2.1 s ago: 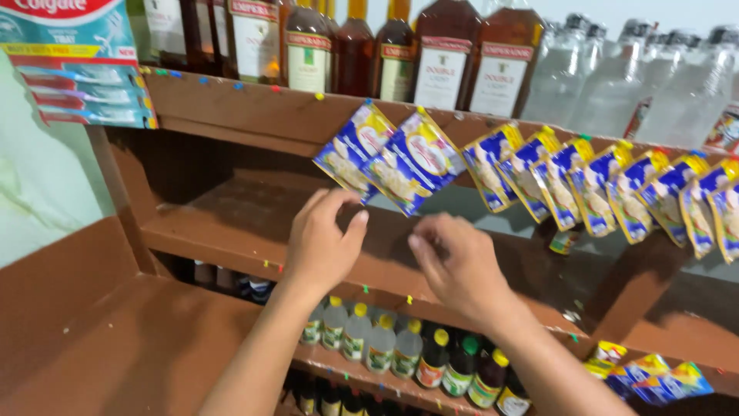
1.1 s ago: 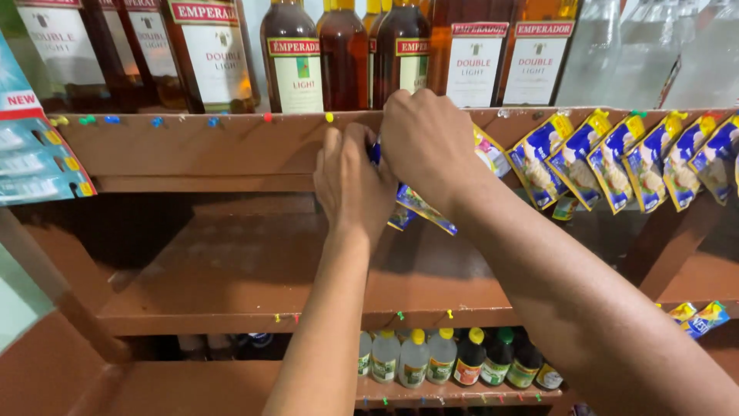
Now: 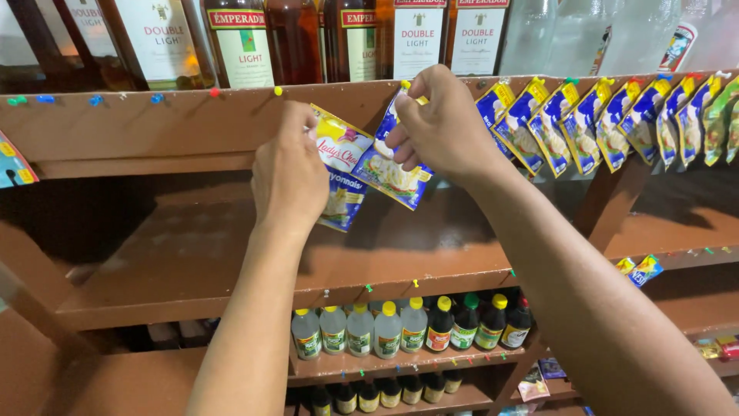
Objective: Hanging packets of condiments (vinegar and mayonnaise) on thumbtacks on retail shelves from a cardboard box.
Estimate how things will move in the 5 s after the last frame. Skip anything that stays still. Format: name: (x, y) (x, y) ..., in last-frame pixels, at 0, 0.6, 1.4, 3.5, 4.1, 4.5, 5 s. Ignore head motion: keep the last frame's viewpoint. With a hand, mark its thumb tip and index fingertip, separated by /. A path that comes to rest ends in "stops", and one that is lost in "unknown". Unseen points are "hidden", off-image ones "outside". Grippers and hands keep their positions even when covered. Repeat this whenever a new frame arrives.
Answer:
large blue mayonnaise sachet: (333, 169) (316, 237) outside hidden hidden hidden hidden
large blue mayonnaise sachet: (393, 159) (393, 159) (393, 159) (393, 159) (333, 266) (339, 262) (355, 244)
left hand: (311, 131)/(309, 127) (293, 223)/(290, 201) outside (364, 411)/(354, 396) (338, 227)/(322, 210) (339, 227)/(333, 225) (337, 229)/(331, 206)
right hand: (394, 99)/(404, 108) (360, 233)/(373, 242) outside outside (309, 181)/(305, 170) (307, 175)/(310, 168) (302, 186)/(304, 179)

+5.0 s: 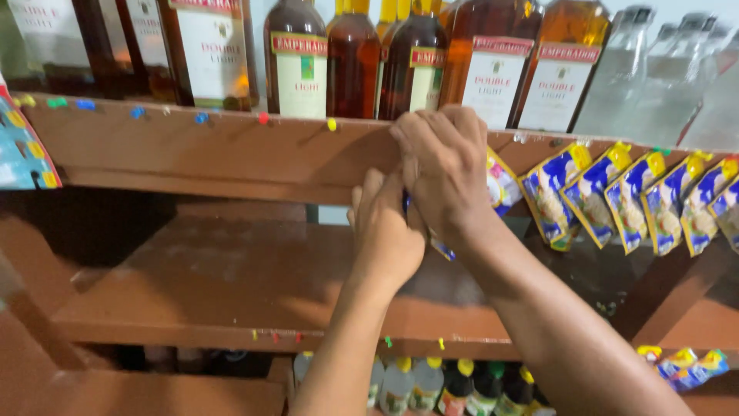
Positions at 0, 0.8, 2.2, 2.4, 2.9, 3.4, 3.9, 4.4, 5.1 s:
large blue mayonnaise sachet: (462, 202) (441, 215) (444, 233) (452, 239) (463, 243) (456, 251) (451, 234) (486, 250) (474, 248)
small blue mayonnaise sachet: (553, 193) (553, 193) (553, 193) (553, 193) (553, 193) (553, 193) (553, 193) (525, 198) (535, 205)
left hand: (414, 200)/(411, 172) (447, 156)/(439, 160) (469, 189)/(457, 193) (470, 193)/(459, 199) (471, 196)/(461, 205) (467, 198)/(465, 204) (463, 197)/(452, 203) (494, 192)/(464, 189) (487, 188)/(473, 184)
right hand: (393, 136)/(398, 127) (453, 135)/(473, 139) (504, 168)/(514, 165) (484, 158)/(487, 151) (482, 154)/(497, 157) (477, 159)/(481, 157) (545, 136)/(569, 149) (539, 159)/(550, 162) (539, 148)/(529, 152)

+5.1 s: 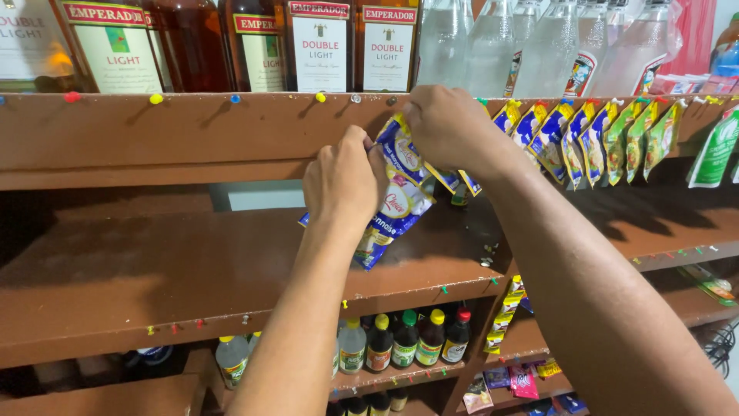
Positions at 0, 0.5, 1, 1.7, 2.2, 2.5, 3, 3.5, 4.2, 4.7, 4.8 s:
large blue mayonnaise sachet: (389, 213) (382, 220) (380, 217) (378, 220) (377, 249) (383, 282) (386, 361) outside outside outside outside
small blue mayonnaise sachet: (398, 150) (389, 158) (390, 158) (390, 154) (404, 174) (431, 240) (422, 336) outside outside outside outside
left hand: (373, 145)/(363, 143) (366, 156)/(358, 159) (367, 157)/(357, 160) (364, 156)/(351, 163) (348, 187)/(325, 177) (338, 241)/(328, 242) (350, 333)/(343, 332) outside outside outside outside
right hand: (410, 105)/(407, 111) (432, 103)/(439, 112) (427, 108)/(444, 119) (417, 115)/(454, 128) (425, 189)/(414, 180) (452, 248)/(435, 235) (434, 330)/(423, 325) outside outside outside outside

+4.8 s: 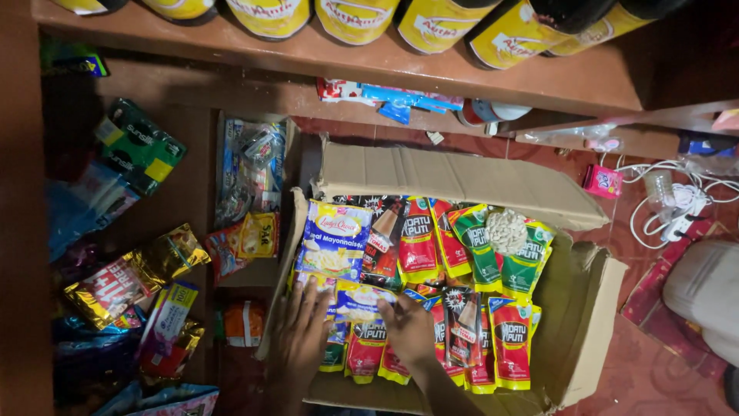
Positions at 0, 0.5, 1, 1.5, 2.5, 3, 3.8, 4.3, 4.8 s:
large blue mayonnaise sachet: (314, 298) (305, 298) outside hidden hidden hidden hidden hidden hidden
left hand: (334, 330)/(332, 291) (338, 349)/(338, 312) (385, 362)/(375, 310) unknown
right hand: (379, 305)/(381, 312) (387, 319)/(397, 307) (455, 328)/(464, 315) unknown

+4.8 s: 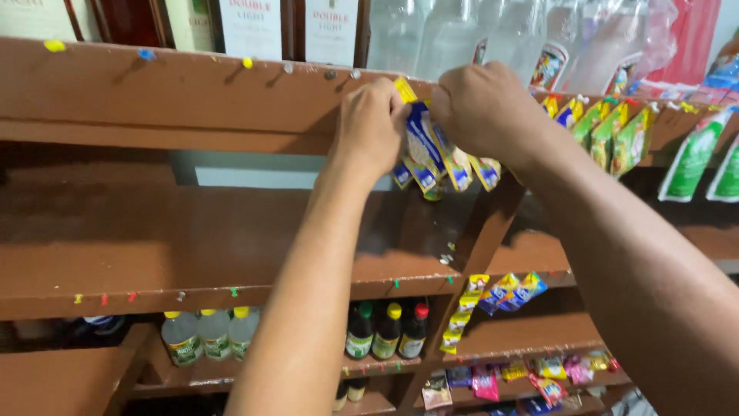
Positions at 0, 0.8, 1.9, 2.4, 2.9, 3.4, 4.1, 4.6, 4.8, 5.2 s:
small blue mayonnaise sachet: (400, 133) (371, 160) (358, 143) (360, 149) (369, 138) (344, 141) (324, 280) outside outside outside
small blue mayonnaise sachet: (423, 148) (396, 164) (382, 151) (383, 154) (395, 152) (383, 149) (374, 276) outside outside outside
left hand: (400, 106)/(388, 111) (370, 131)/(361, 135) (360, 122)/(349, 127) (360, 122)/(348, 126) (371, 117)/(358, 118) (350, 120)/(335, 126) (309, 290)/(314, 274) outside outside outside
right hand: (437, 94)/(454, 110) (405, 87)/(417, 99) (427, 76)/(443, 89) (412, 84)/(430, 95) (420, 83)/(427, 85) unknown

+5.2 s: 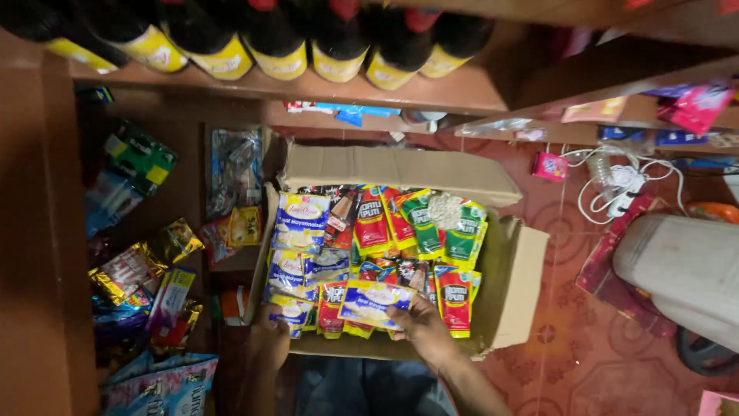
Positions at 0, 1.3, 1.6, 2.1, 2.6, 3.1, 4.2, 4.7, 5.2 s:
small blue mayonnaise sachet: (290, 312) (272, 317) (272, 317) hidden hidden hidden hidden hidden hidden
small blue mayonnaise sachet: (376, 305) (317, 319) (317, 319) hidden hidden hidden hidden hidden hidden
left hand: (282, 321)/(279, 307) (301, 342)/(297, 325) unknown
right hand: (391, 309)/(389, 299) (347, 337)/(358, 322) unknown

